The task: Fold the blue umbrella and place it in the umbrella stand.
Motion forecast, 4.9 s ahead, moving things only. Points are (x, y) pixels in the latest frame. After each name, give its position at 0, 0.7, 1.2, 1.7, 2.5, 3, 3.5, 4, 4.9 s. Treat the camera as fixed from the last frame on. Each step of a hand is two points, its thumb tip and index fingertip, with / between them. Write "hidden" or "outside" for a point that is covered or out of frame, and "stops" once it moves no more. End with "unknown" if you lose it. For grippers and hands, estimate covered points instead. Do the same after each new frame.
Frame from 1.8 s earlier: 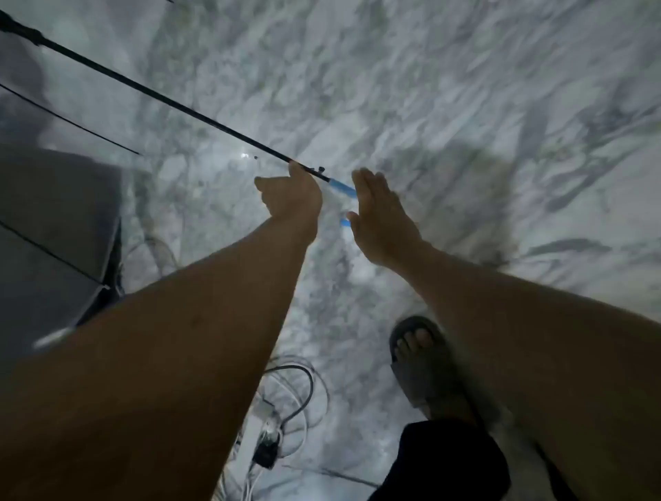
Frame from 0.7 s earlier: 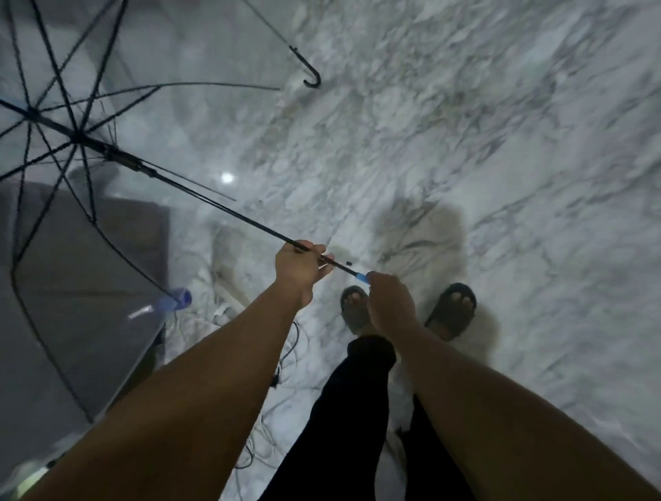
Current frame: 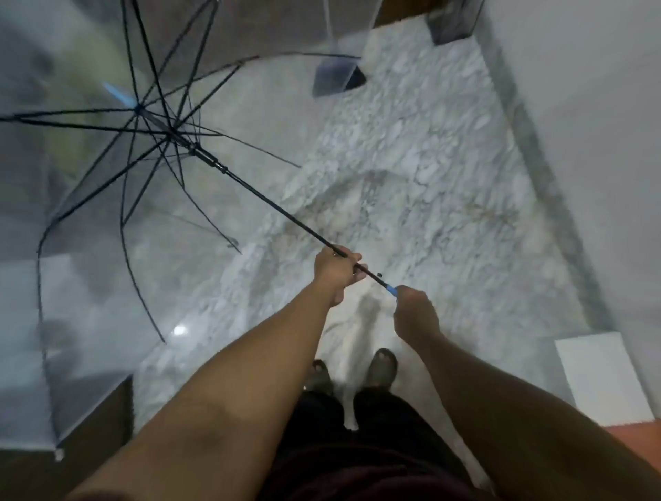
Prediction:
translucent blue umbrella with blue handle: (201, 155) outside outside outside outside outside outside outside outside
left hand: (355, 257)/(350, 254) (492, 90)/(492, 82) outside outside outside outside outside outside outside
right hand: (404, 304)/(395, 298) (525, 140)/(508, 155) (620, 93)/(603, 111) (645, 105)/(634, 115) (605, 27)/(601, 24) outside outside outside outside

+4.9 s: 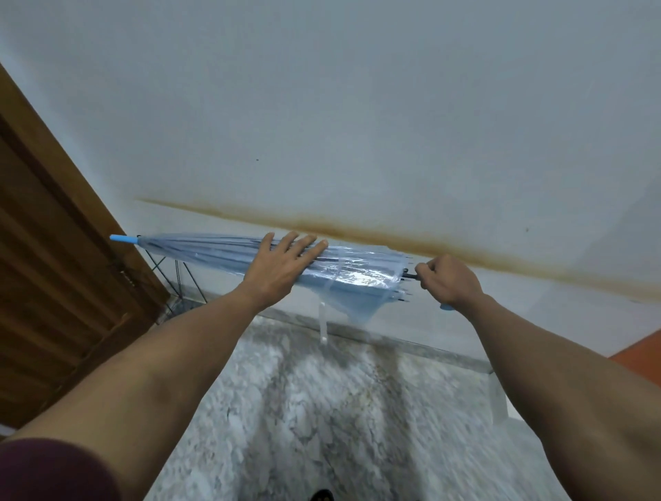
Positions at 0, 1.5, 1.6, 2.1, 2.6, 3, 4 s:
translucent blue umbrella with blue handle: (294, 263) (294, 265) (297, 271) (309, 260) (301, 233) (279, 238) (288, 247)
left hand: (282, 272)/(319, 239) (319, 261)/(331, 252) (321, 264)/(327, 264) (353, 270)/(352, 238) (292, 258)/(329, 227) (295, 256)/(324, 232) (328, 248)/(333, 235)
right hand: (424, 270)/(436, 288) (345, 288)/(351, 269) (346, 306)/(356, 270) (373, 271)/(362, 264) (350, 252)/(357, 248) (351, 237)/(350, 247) (376, 275)/(355, 261)

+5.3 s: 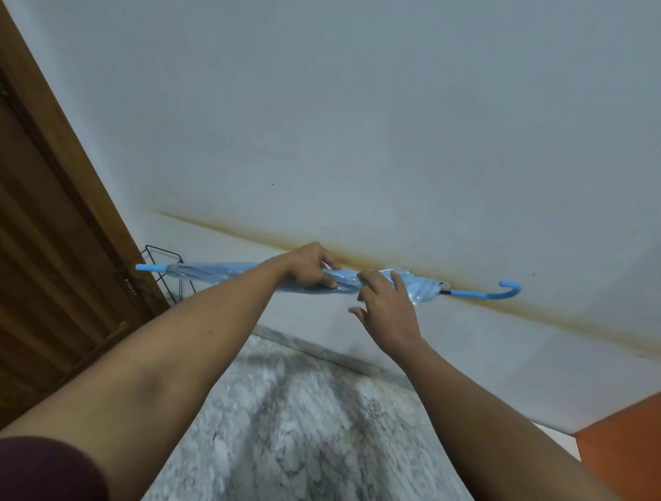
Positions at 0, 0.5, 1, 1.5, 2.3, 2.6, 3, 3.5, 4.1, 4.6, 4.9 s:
translucent blue umbrella with blue handle: (325, 280) (335, 270) (304, 244) (304, 268) (323, 257) (322, 261) (315, 260) (331, 291) (340, 279) (335, 285) (334, 284)
left hand: (336, 287)/(340, 278) (345, 274)/(343, 261) (321, 263)/(336, 260) (332, 285)/(333, 271) (323, 272)/(344, 261) (328, 272)/(345, 265) (317, 266)/(335, 263) (338, 295)/(339, 292) (330, 285)/(341, 280) (320, 292)/(344, 281) (320, 289)/(343, 278)
right hand: (359, 310)/(363, 301) (367, 283)/(369, 264) (359, 262)/(364, 267) (351, 290)/(355, 284) (354, 279)/(358, 264) (348, 276)/(355, 266) (361, 270)/(362, 280) (355, 310)/(362, 299) (363, 273)/(367, 288) (364, 276)/(360, 283) (363, 278)/(357, 283)

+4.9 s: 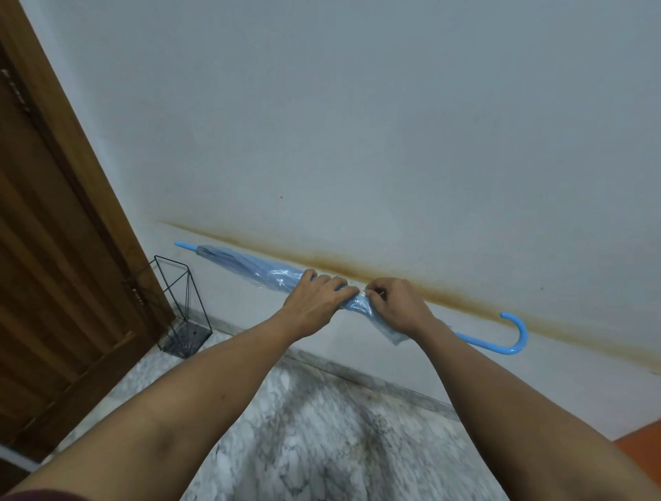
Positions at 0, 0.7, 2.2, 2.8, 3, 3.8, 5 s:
translucent blue umbrella with blue handle: (343, 296) (343, 279) (344, 289) (346, 281) (339, 277) (302, 239) (139, 212)
left hand: (329, 302)/(351, 290) (337, 290)/(355, 282) (322, 294)/(342, 286) (334, 281)/(343, 278) (332, 280)/(340, 270) (303, 267)/(294, 256) (161, 230)/(158, 227)
right hand: (372, 290)/(366, 296) (369, 303)/(376, 287) (374, 283)/(364, 288) (365, 289)/(368, 287) (358, 288)/(359, 263) (316, 207)/(324, 209) (136, 194)/(144, 196)

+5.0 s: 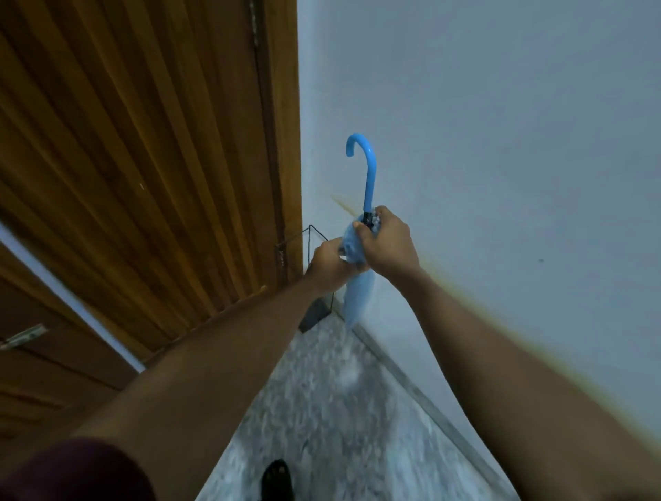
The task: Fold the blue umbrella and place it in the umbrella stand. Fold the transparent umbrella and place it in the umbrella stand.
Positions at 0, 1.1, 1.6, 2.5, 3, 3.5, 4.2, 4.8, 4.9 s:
translucent blue umbrella with blue handle: (356, 253) (297, 190) (302, 215) (303, 219) (295, 204) (270, 210) hidden hidden hidden
left hand: (362, 264)/(358, 257) (305, 209)/(295, 204) (304, 235)/(301, 234) (306, 240)/(303, 236) (295, 222)/(290, 222) (175, 255)/(172, 247) outside unknown
right hand: (359, 219)/(366, 223) (306, 192)/(309, 188) (306, 221)/(307, 215) (308, 221)/(314, 217) (301, 214)/(304, 211) (193, 244)/(191, 236) outside unknown

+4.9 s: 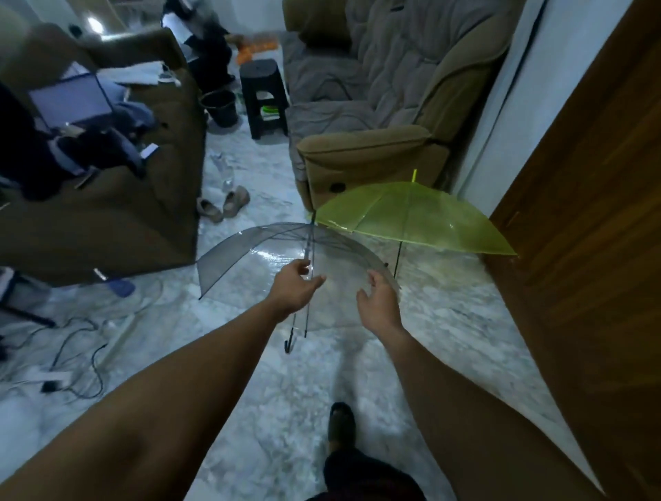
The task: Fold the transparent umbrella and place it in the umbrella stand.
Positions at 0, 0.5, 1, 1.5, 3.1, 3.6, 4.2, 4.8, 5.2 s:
transparent umbrella with black handle: (299, 271) (299, 271) (299, 271) (299, 271) (278, 285) (234, 375) outside hidden hidden
left hand: (325, 275)/(309, 262) (299, 247)/(291, 236) (261, 249)/(268, 240) (229, 314)/(242, 307) unknown
right hand: (361, 289)/(369, 271) (321, 273)/(332, 261) (269, 281)/(286, 278) (231, 337)/(250, 341) (243, 366)/(258, 366) (164, 457)/(179, 462) outside outside outside

